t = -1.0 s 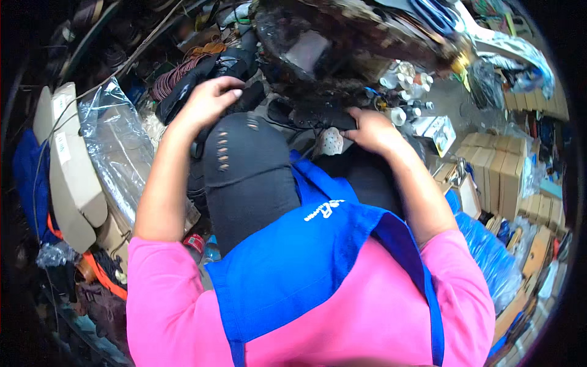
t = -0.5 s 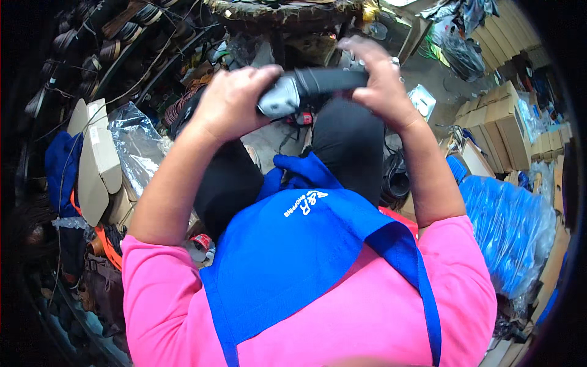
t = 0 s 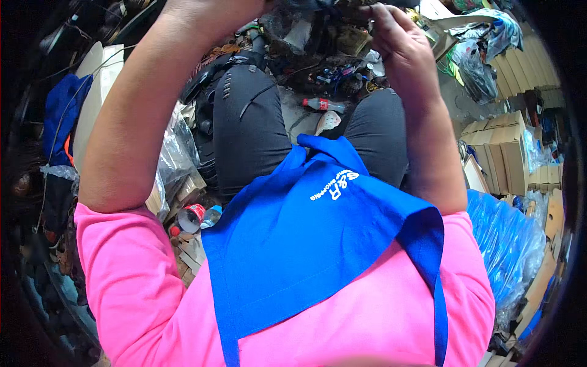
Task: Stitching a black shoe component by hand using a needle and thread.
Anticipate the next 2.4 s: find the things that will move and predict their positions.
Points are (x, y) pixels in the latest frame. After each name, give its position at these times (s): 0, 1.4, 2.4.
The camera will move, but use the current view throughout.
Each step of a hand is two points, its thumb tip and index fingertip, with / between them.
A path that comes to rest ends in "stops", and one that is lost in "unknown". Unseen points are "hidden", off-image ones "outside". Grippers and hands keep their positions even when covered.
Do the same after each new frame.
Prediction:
left hand: outside (316, 95)/(324, 70) (330, 67)/(344, 71)
right hand: (377, 9)/(362, 1) (470, 159)/(478, 154) (376, 103)/(376, 85)

